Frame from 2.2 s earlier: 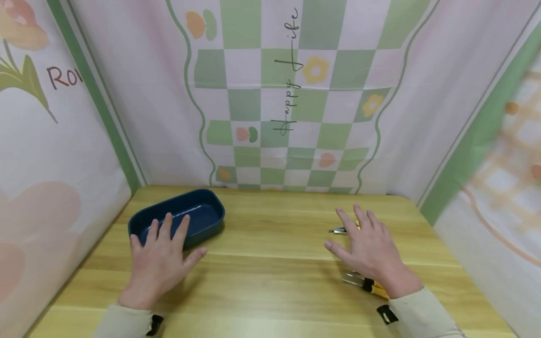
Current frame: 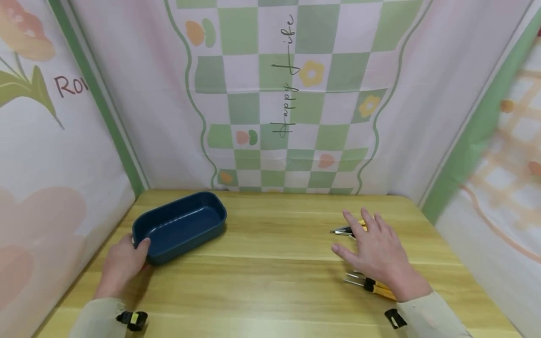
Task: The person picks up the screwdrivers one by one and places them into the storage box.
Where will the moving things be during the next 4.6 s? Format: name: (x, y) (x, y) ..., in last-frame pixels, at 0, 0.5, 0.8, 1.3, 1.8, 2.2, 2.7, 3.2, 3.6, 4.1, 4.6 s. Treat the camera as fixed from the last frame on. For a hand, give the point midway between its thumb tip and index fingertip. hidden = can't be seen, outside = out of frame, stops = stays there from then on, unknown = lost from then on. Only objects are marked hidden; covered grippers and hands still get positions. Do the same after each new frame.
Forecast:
dark blue storage box: (180, 226) (180, 226) (184, 229) (191, 231) (197, 234) (203, 237) (205, 239) stops
left hand: (151, 236) (149, 238) (153, 239) (158, 240) (164, 240) (169, 242) (172, 242) stops
right hand: (350, 228) (351, 228) (351, 230) (355, 233) (363, 244) (367, 256) (373, 271) (381, 287) (386, 288) stops

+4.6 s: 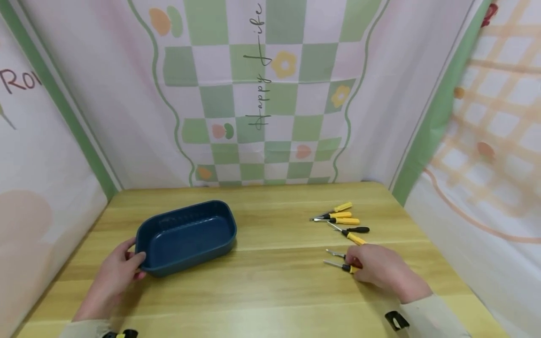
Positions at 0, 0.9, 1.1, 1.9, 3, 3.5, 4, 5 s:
dark blue storage box: (186, 237) (187, 237) (187, 237) (195, 240) (224, 246) (236, 249) (246, 250) (256, 254)
yellow-handled screwdriver: (352, 269) (342, 263) (338, 259) (330, 251) (322, 243) (314, 241) (304, 238) (281, 235)
left hand: (151, 244) (151, 244) (152, 244) (161, 245) (190, 246) (202, 247) (212, 247) (220, 251)
right hand: (363, 272) (352, 266) (347, 262) (340, 254) (331, 245) (323, 242) (313, 239) (289, 237)

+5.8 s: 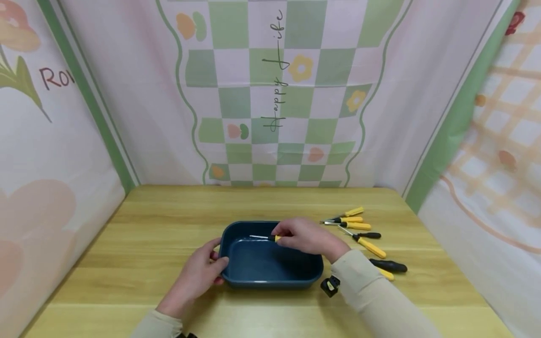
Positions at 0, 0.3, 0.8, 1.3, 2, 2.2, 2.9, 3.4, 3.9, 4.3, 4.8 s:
yellow-handled screwdriver: (277, 238) (274, 241) (273, 244) (273, 245) stops
right hand: (286, 238) (283, 239) (284, 242) (286, 242) (286, 243) (286, 243) (287, 241) (287, 239) (290, 235) (300, 230) (316, 225)

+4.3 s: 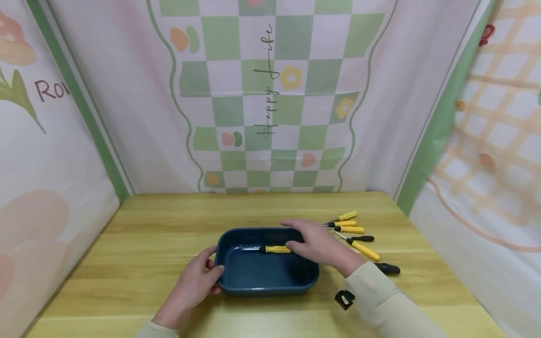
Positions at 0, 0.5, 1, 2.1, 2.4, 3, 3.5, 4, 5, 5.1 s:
yellow-handled screwdriver: (361, 268) (361, 268) (361, 268) (361, 268) (361, 268) (361, 268) (361, 268) (357, 272) (354, 279) (354, 278)
right hand: (294, 233) (310, 228) (332, 231) (363, 250) (364, 256) (367, 260) (368, 270) (369, 276) (368, 283) (368, 282)

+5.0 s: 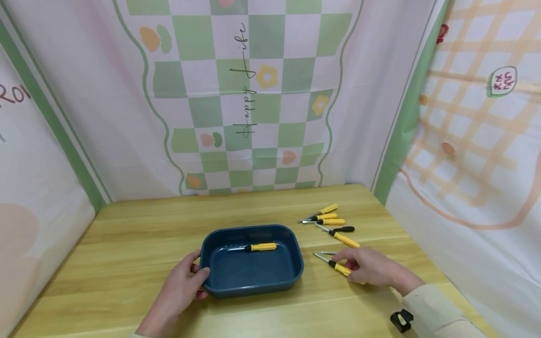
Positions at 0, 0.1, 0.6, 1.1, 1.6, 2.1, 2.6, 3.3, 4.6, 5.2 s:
yellow-handled screwdriver: (337, 267) (337, 266) (335, 253) (326, 239) (312, 234) (295, 231) (279, 229) (267, 232) (257, 242) (257, 245)
right hand: (351, 271) (350, 270) (349, 257) (341, 242) (326, 236) (309, 234) (293, 232) (281, 233) (272, 242) (272, 244)

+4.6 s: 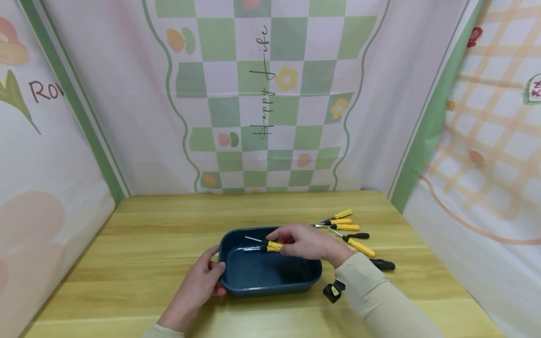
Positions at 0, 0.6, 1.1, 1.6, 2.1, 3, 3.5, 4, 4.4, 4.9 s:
yellow-handled screwdriver: (270, 243) (270, 246) (269, 250) stops

